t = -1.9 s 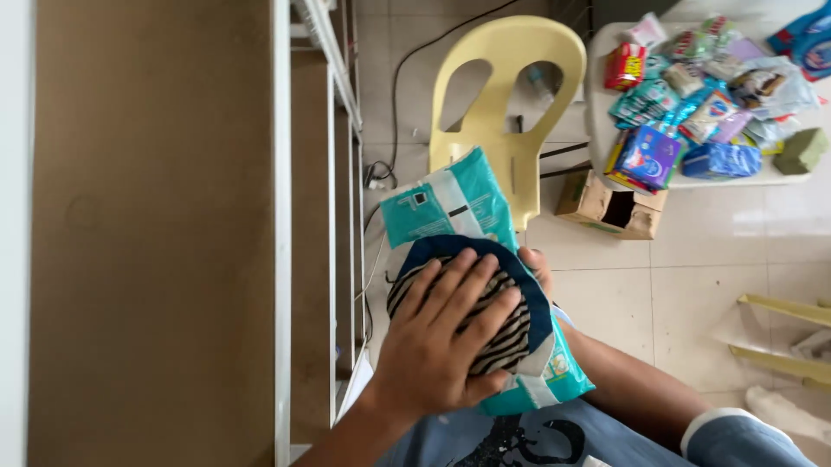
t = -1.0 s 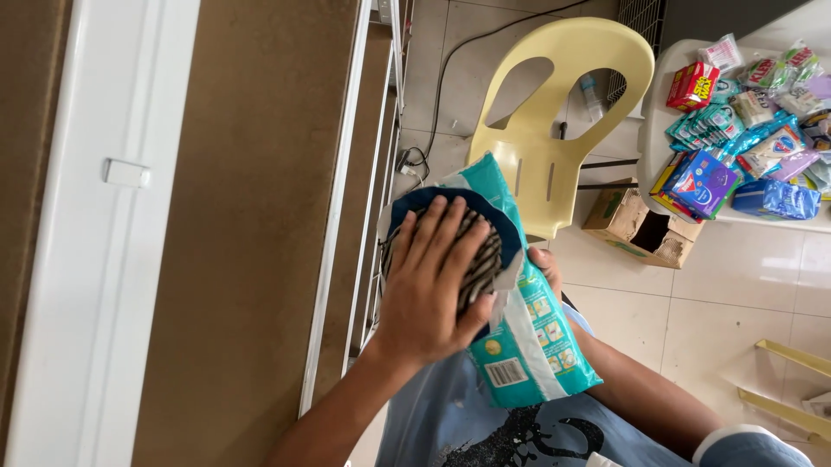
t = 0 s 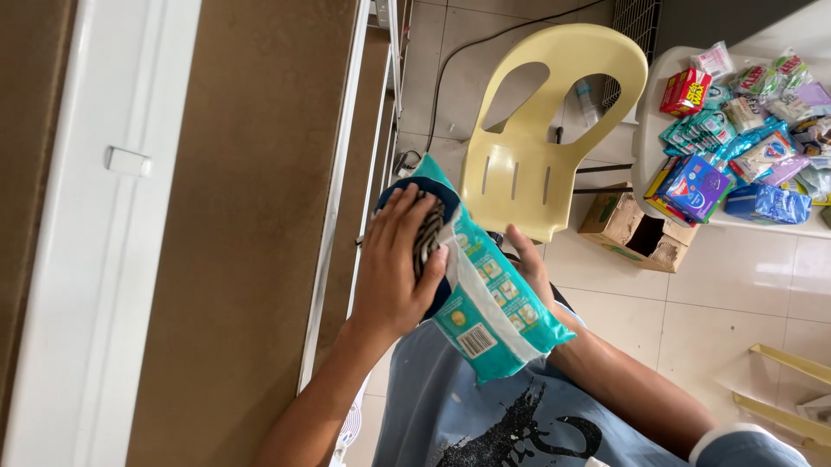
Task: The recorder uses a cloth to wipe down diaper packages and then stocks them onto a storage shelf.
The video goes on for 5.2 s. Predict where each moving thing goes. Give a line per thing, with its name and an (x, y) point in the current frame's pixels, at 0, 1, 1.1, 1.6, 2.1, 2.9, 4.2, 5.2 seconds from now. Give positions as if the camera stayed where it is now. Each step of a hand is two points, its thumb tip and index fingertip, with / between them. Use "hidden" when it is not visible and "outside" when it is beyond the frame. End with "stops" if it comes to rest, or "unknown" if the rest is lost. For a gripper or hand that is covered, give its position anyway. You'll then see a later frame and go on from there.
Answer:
teal Pampers diaper pack: (478, 275) (451, 241) (462, 256) (453, 244) (432, 241) (457, 234) (466, 215) (471, 253)
striped cloth with blue edge: (422, 233) (482, 292) (469, 282) (487, 295) (488, 291) (453, 260) (481, 292) (392, 236)
left hand: (444, 249)/(431, 201) (523, 340)/(527, 274) (518, 343)/(526, 277) (536, 354)/(546, 291) (528, 339)/(530, 267) (497, 311)/(501, 242) (515, 365)/(540, 299) (394, 235)/(403, 192)
right hand: (511, 227)/(461, 242) (535, 230)/(472, 243) (533, 226)/(466, 244) (535, 223)/(471, 239) (542, 231)/(475, 244) (537, 222)/(467, 227) (550, 230)/(495, 231) (532, 230)/(473, 228)

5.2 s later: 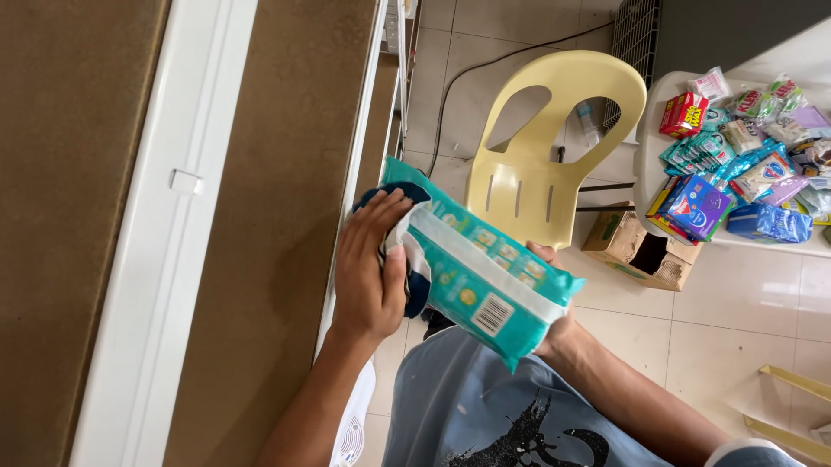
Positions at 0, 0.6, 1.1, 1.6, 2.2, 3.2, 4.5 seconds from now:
teal Pampers diaper pack: (475, 266) (476, 271) (472, 278) (464, 261) (482, 264) (459, 249) (461, 270)
striped cloth with blue edge: (400, 246) (455, 269) (412, 277) (477, 294) (444, 261) (469, 286) (442, 274)
left hand: (403, 246)/(411, 206) (483, 326)/(478, 264) (446, 298)/(450, 247) (524, 342)/(523, 278) (500, 312)/(491, 249) (501, 322)/(504, 267) (479, 320)/(474, 253)
right hand: (535, 243)/(477, 242) (539, 233)/(460, 239) (477, 303)/(476, 255) (475, 281)/(473, 229) (484, 281)/(483, 228) (492, 283)/(482, 233) (457, 291)/(470, 241)

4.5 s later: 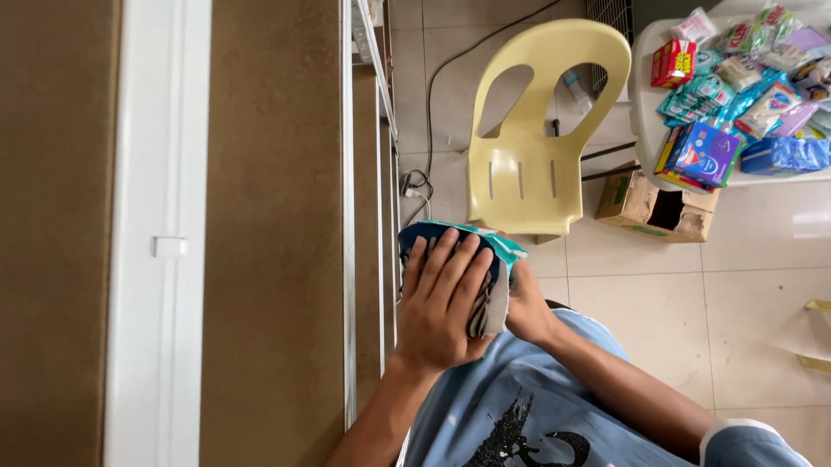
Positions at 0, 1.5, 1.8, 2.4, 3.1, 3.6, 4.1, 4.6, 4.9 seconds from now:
teal Pampers diaper pack: (474, 266) (498, 308) (505, 296) (510, 314) (516, 311) (498, 291) (485, 276) (475, 271) (467, 264)
striped cloth with blue edge: (454, 275) (451, 267) (466, 274) (426, 255) (464, 285) (444, 270) (446, 271) (458, 277) (488, 298)
left hand: (500, 314)/(482, 248) (489, 288)/(460, 229) (517, 337)/(516, 259) (477, 289)/(461, 222) (518, 325)/(499, 250) (504, 304)/(478, 237) (503, 310)/(491, 239) (513, 313)/(490, 240) (546, 357)/(550, 285)
right hand: (473, 287)/(478, 235) (514, 255)/(461, 252) (539, 237)/(480, 238) (520, 253)/(487, 251) (525, 277)/(496, 266) (518, 248)/(474, 251) (523, 245)/(479, 247) (512, 272)/(478, 261) (509, 272)/(462, 266)

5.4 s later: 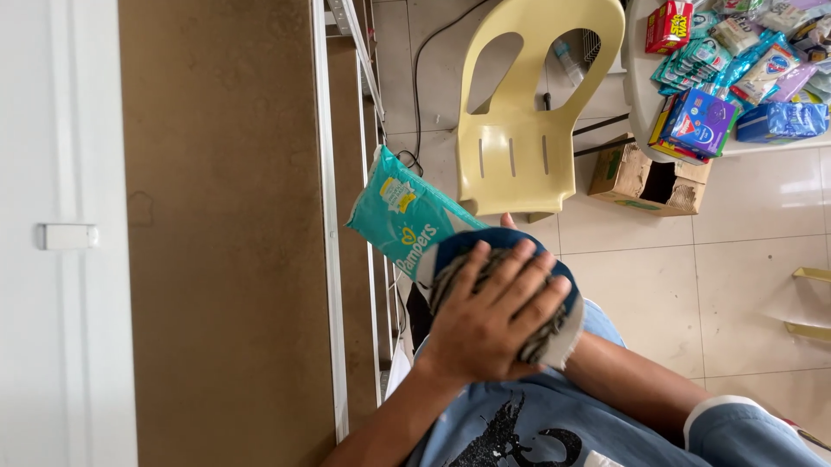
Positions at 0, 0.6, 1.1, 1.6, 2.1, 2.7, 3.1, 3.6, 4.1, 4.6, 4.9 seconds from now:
teal Pampers diaper pack: (454, 249) (451, 244) (475, 241) (487, 227) (494, 220) (500, 273) (502, 271) (497, 267) (495, 285) (477, 284) (479, 295)
striped cloth with blue edge: (501, 293) (471, 270) (434, 243) (517, 308) (522, 310) (459, 255) (442, 239) (470, 259) (417, 242) (398, 242) (389, 242)
left hand: (563, 359)/(565, 281) (538, 325)/(527, 249) (504, 293)/(493, 218) (570, 373)/(580, 295) (575, 376)/(583, 298) (512, 301)/(506, 225) (502, 296)/(493, 219) (531, 320)/(532, 239) (483, 275)/(454, 202) (416, 232)/(385, 187) (394, 216)/(400, 211)
right hand: (506, 233)/(459, 232) (521, 222)/(468, 227) (531, 211)/(472, 211) (549, 209)/(479, 209) (554, 207)/(478, 207) (533, 244)/(514, 213) (532, 236)/(498, 221) (527, 279)/(516, 246) (502, 257)/(463, 269) (500, 265)/(456, 226) (492, 290)/(469, 216)

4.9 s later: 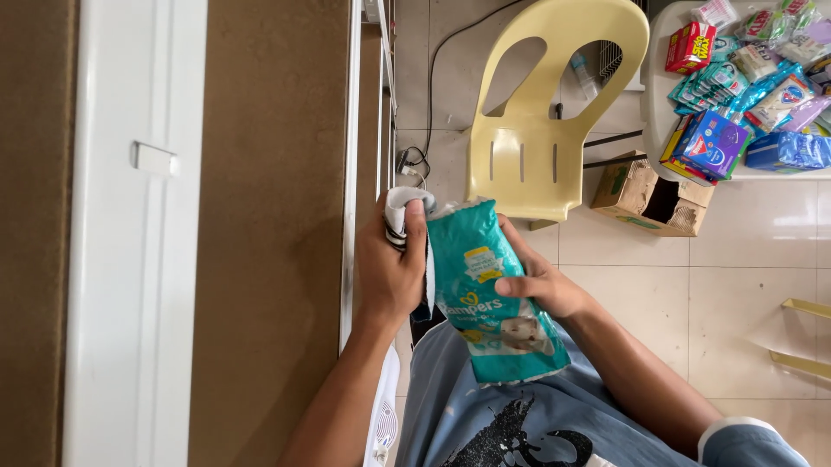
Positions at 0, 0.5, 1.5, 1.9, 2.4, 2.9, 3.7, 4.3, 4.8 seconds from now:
teal Pampers diaper pack: (491, 293) (478, 274) (488, 250) (486, 249) (475, 240) (473, 241) (520, 309) (542, 325) (541, 339)
striped cloth with blue edge: (410, 231) (422, 234) (441, 229) (435, 228) (479, 254) (488, 261) (479, 244) (500, 300) (465, 274)
left hand: (419, 205)/(423, 201) (454, 237)/(434, 201) (494, 264)/(478, 205) (487, 258)/(472, 201) (527, 292)/(514, 228) (535, 302)/(535, 240) (488, 293)/(508, 234) (534, 334)/(548, 298) (513, 317)/(525, 278)
right hand: (505, 289)/(486, 214) (489, 269)/(485, 220) (485, 264)/(501, 195) (481, 264)/(500, 196) (487, 270)/(497, 198) (499, 261)/(509, 193) (532, 239)/(490, 215) (534, 241)/(493, 244) (512, 256)/(491, 260)

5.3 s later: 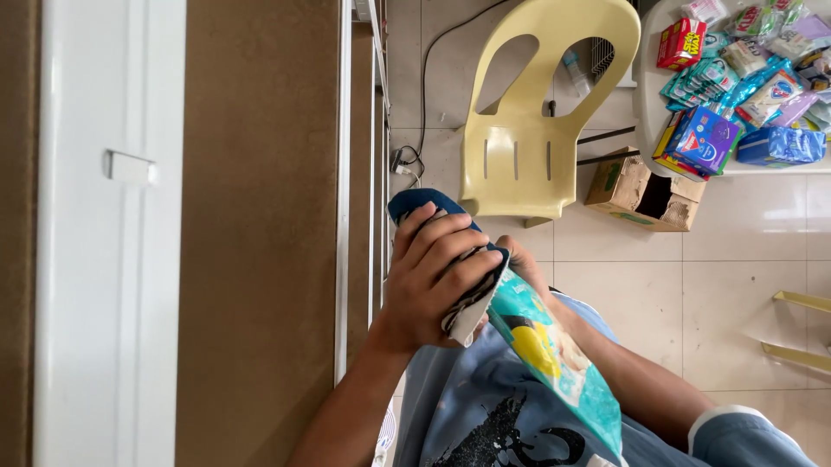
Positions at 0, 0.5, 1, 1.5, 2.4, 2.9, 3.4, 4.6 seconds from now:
teal Pampers diaper pack: (530, 331) (498, 281) (494, 258) (484, 294) (491, 302) (497, 291) (501, 294) (495, 299)
striped cloth with blue edge: (454, 262) (511, 346) (513, 356) (434, 248) (481, 256) (460, 244) (448, 242) (377, 226)
left hand: (509, 310)/(507, 264) (567, 419)/(570, 395) outside/(530, 456) (424, 244)/(432, 195) (529, 317)/(528, 232) (510, 291)/(497, 211) (496, 270)/(469, 202) (380, 182)/(382, 184)
right hand: (498, 248)/(492, 255) (487, 240)/(445, 244) (502, 231)/(459, 221) (477, 243)/(439, 239) (544, 241)/(498, 241) (543, 243)/(495, 197) (543, 255)/(499, 229) (479, 249)/(443, 250)

